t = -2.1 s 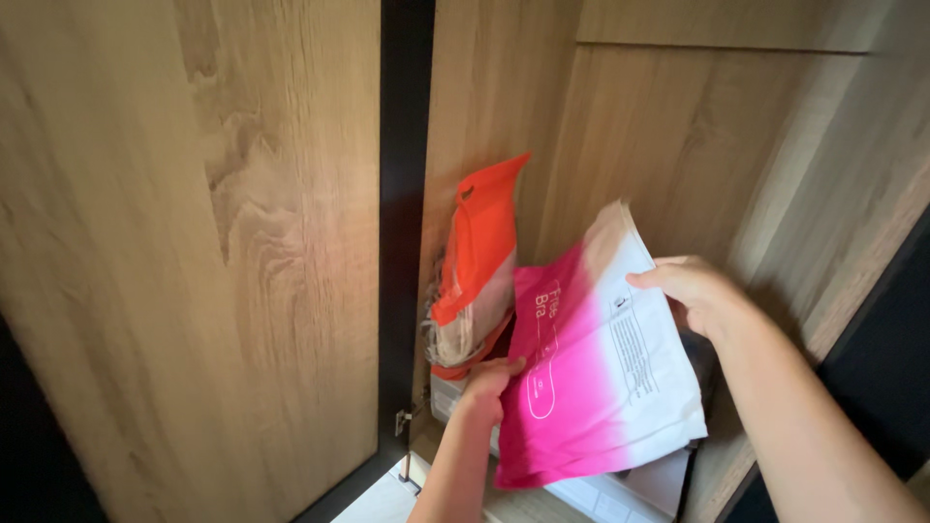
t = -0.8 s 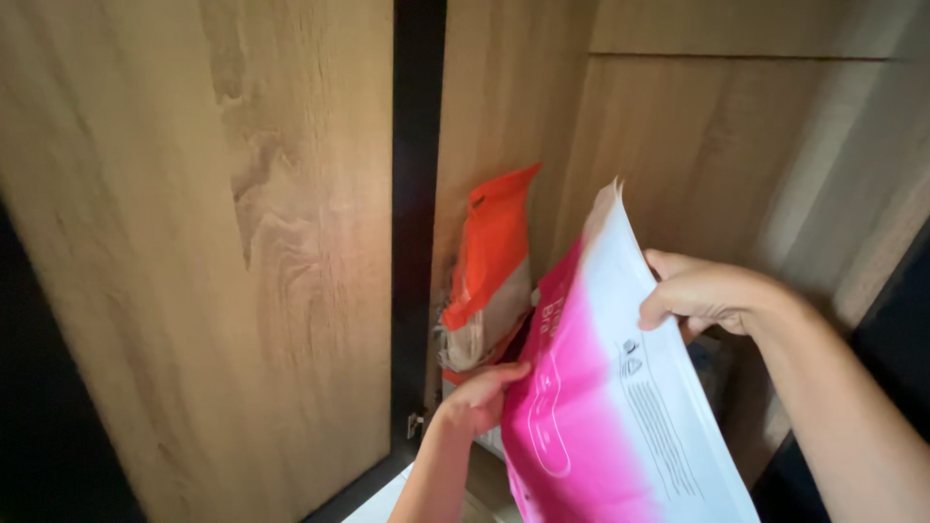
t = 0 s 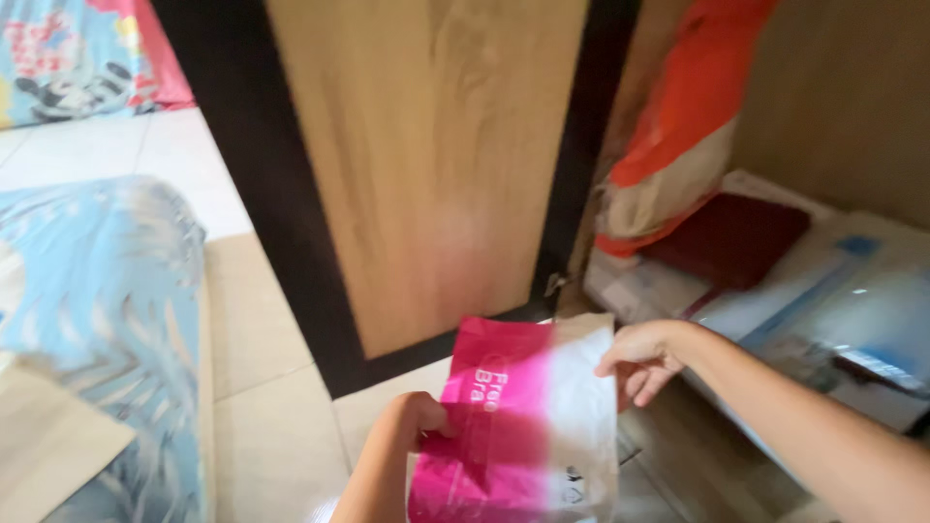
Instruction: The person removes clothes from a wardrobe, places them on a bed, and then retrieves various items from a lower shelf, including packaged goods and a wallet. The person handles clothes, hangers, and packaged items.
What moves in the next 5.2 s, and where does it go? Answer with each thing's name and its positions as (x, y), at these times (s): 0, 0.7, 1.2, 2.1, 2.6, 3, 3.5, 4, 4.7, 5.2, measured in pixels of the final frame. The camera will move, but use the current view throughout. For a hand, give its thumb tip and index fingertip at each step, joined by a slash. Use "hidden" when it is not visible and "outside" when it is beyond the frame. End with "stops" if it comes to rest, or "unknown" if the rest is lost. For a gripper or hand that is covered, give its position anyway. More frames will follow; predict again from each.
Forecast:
pink and white plastic packages: (520, 429) (507, 453) (477, 446) stops
red and clear Balance bag: (680, 131) (680, 131) (680, 131) (753, 163) (747, 176) (748, 183) (578, 338) (518, 339) (505, 359) (505, 352)
left hand: (451, 437)/(450, 437) (501, 359)/(499, 361) (644, 198)/(604, 203) (727, 171)/(736, 149) (700, 126)/(698, 127) (617, 115)/(600, 132) (548, 248)/(561, 197) (491, 285)/(483, 254) (445, 308)/(440, 279) (422, 300)/(407, 302)
right hand: (598, 376)/(600, 390) (578, 364)/(586, 377) (690, 234)/(679, 247) (878, 40)/(802, 83) (853, 64)/(839, 64) (836, 18)/(815, 27) (606, 247)/(602, 250) (556, 279)/(563, 272) (582, 284)/(563, 274) (435, 282)/(434, 278)

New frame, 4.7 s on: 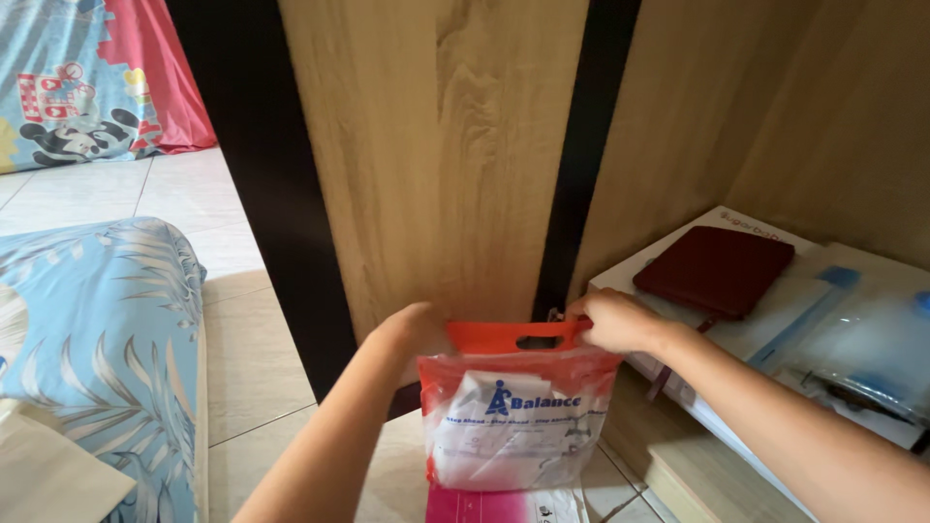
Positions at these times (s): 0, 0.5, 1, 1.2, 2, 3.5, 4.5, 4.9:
red and clear Balance bag: (513, 407) (504, 405) (491, 409) (491, 409) (495, 386) (467, 381) stops
maroon wristlet pouch: (713, 270) (713, 270) (713, 270) (713, 270) (713, 270) (713, 270) (753, 255) (761, 221)
left hand: (453, 357)/(448, 327) (431, 349)/(415, 351) (435, 347)/(424, 350) (430, 353)/(418, 350) (415, 338)/(409, 341) (406, 309)/(394, 308) (729, 331)/(738, 280) (710, 237)/(693, 233)
right hand: (589, 334)/(570, 324) (445, 334)/(444, 330) (432, 354)/(438, 345) (430, 358)/(437, 350) (561, 341)/(563, 331) (552, 313)/(546, 306) (793, 271)/(785, 280) (776, 231)/(755, 227)

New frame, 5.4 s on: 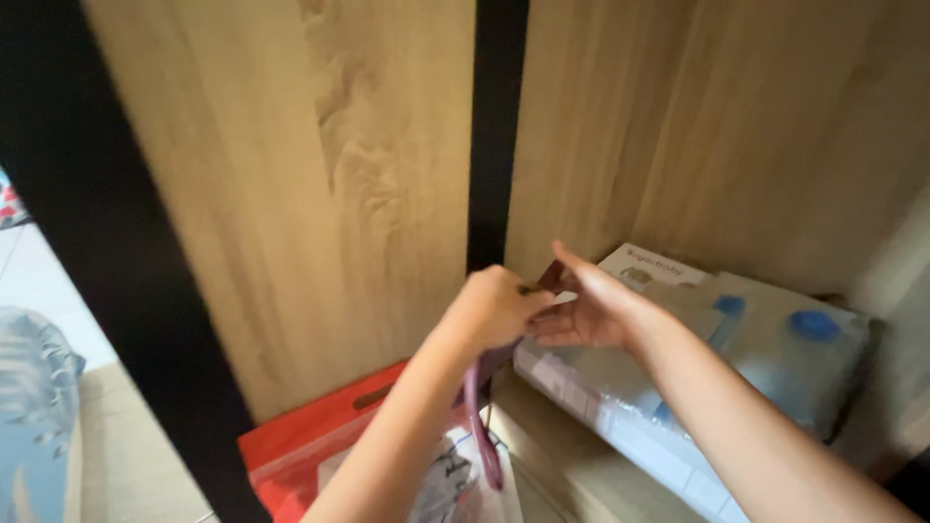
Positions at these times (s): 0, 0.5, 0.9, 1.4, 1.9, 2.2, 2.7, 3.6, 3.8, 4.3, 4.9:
maroon wristlet pouch: (523, 320) (536, 499) (527, 490) (527, 490) (574, 409) stops
clear vacuum bag pack with QR label: (676, 334) (676, 334) (676, 334) (676, 334) (676, 334) (645, 338) (645, 343) (633, 334) (630, 344) (617, 351) (626, 302)
left hand: (547, 301)/(523, 309) (546, 397)/(522, 406) (507, 384)/(488, 400) (539, 355)/(521, 364) (576, 327)/(551, 314) (597, 328)/(567, 317) (595, 332)/(576, 334) (584, 331)/(570, 331) (592, 331)/(577, 339) (583, 330)/(573, 335) (601, 296)/(583, 266)
right hand: (560, 253)/(545, 292) (544, 413)/(544, 409) (544, 450)/(535, 440) (533, 456)/(518, 446) (638, 308)/(633, 302) (701, 341)/(703, 346) (673, 336)/(683, 343) (671, 351)/(691, 332) (665, 344)/(693, 332) (648, 347)/(657, 338) (656, 301)/(654, 304)

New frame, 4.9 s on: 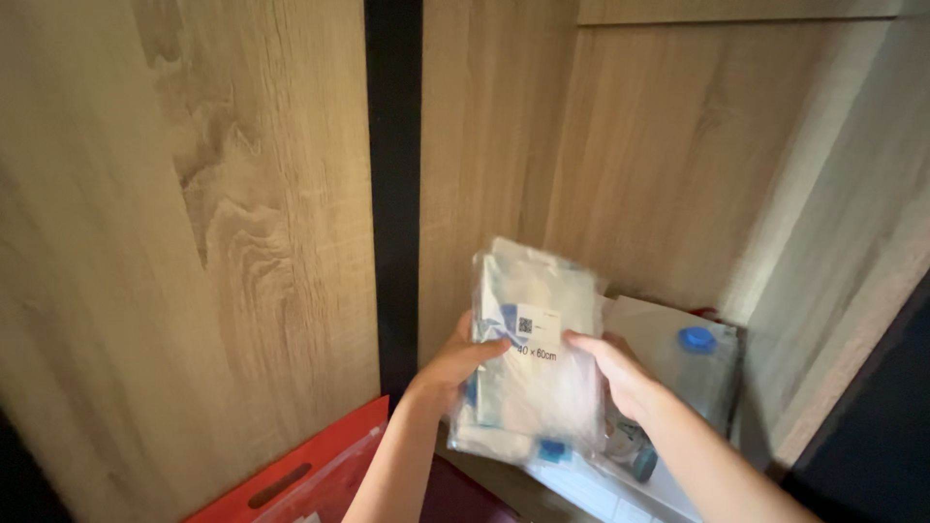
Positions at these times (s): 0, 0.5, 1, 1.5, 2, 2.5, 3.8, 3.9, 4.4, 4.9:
clear vacuum bag pack with QR label: (530, 352) (535, 309) (547, 309) (543, 297) (621, 300) (646, 345) (597, 348) (590, 347) (554, 318) (548, 316)
clear vacuum bag pack with blue valve: (676, 366) (676, 366) (676, 366) (676, 366) (676, 366) (676, 366) (644, 351) (645, 350) (607, 297) (613, 294)
left hand: (510, 343)/(490, 311) (507, 335)/(465, 300) (532, 366)/(477, 293) (511, 317)/(463, 252) (534, 305)/(508, 311) (606, 378)/(576, 358) (542, 364)/(537, 385) (535, 366)/(531, 385) (507, 342)/(507, 342) (509, 340)/(485, 285)
right hand: (567, 337)/(567, 339) (567, 310)/(584, 291) (574, 365)/(587, 328) (568, 336)/(583, 309) (637, 300)/(649, 297) (668, 352)/(694, 351) (622, 329)/(625, 336) (616, 332)/(616, 340) (599, 328)/(595, 318) (586, 357)/(584, 343)

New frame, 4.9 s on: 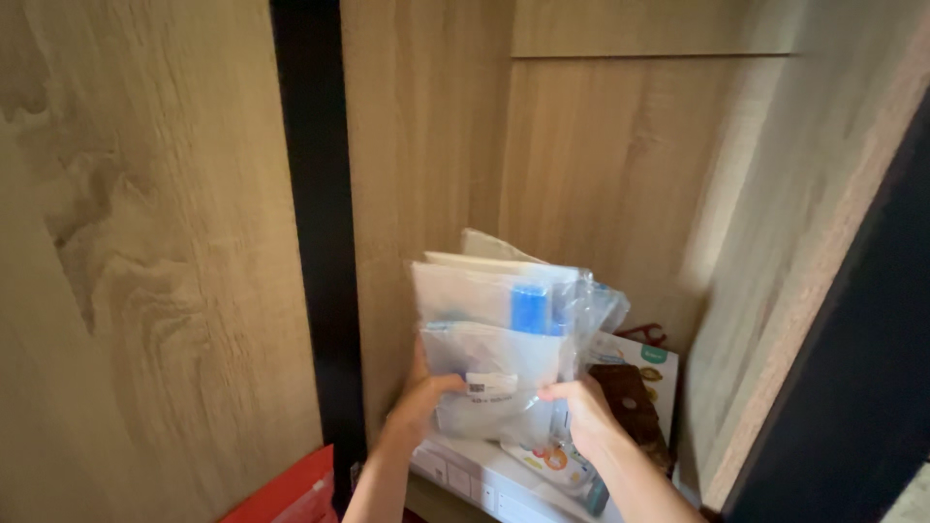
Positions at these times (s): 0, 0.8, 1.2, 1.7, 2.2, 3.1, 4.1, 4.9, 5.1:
clear vacuum bag pack with QR label: (497, 356) (489, 354) (450, 338) outside outside hidden hidden hidden hidden
clear vacuum bag pack with blue valve: (559, 327) (519, 331) (470, 338) outside hidden hidden hidden hidden hidden
left hand: (461, 385)/(433, 327) (467, 364)/(428, 331) (424, 353)/(355, 344) outside unknown
right hand: (542, 392)/(539, 377) (517, 391)/(533, 365) (483, 378)/(488, 354) outside/(149, 490) outside unknown

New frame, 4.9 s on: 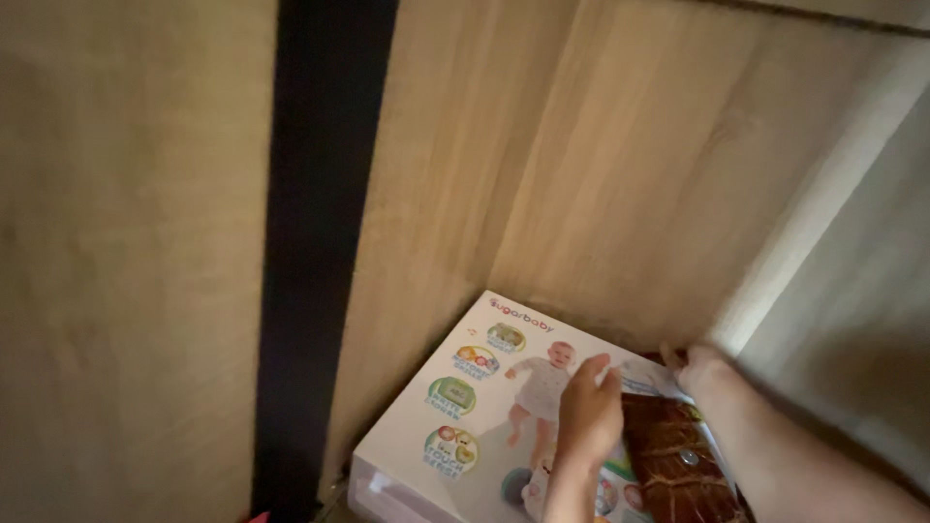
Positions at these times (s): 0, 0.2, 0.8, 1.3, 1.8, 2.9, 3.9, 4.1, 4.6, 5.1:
dark red plastic hanger: (661, 357) (660, 360) (637, 332) (615, 299) (546, 242) hidden hidden hidden hidden hidden
left hand: (612, 369)/(606, 356) (617, 370)/(609, 357) (641, 387)/(616, 375) (605, 400)/(585, 393) (504, 327)/(440, 267) unknown
right hand: (693, 331)/(680, 325) (686, 322)/(676, 319) (689, 290)/(687, 288) (691, 217)/(691, 214) (545, 25)/(561, 18) unknown

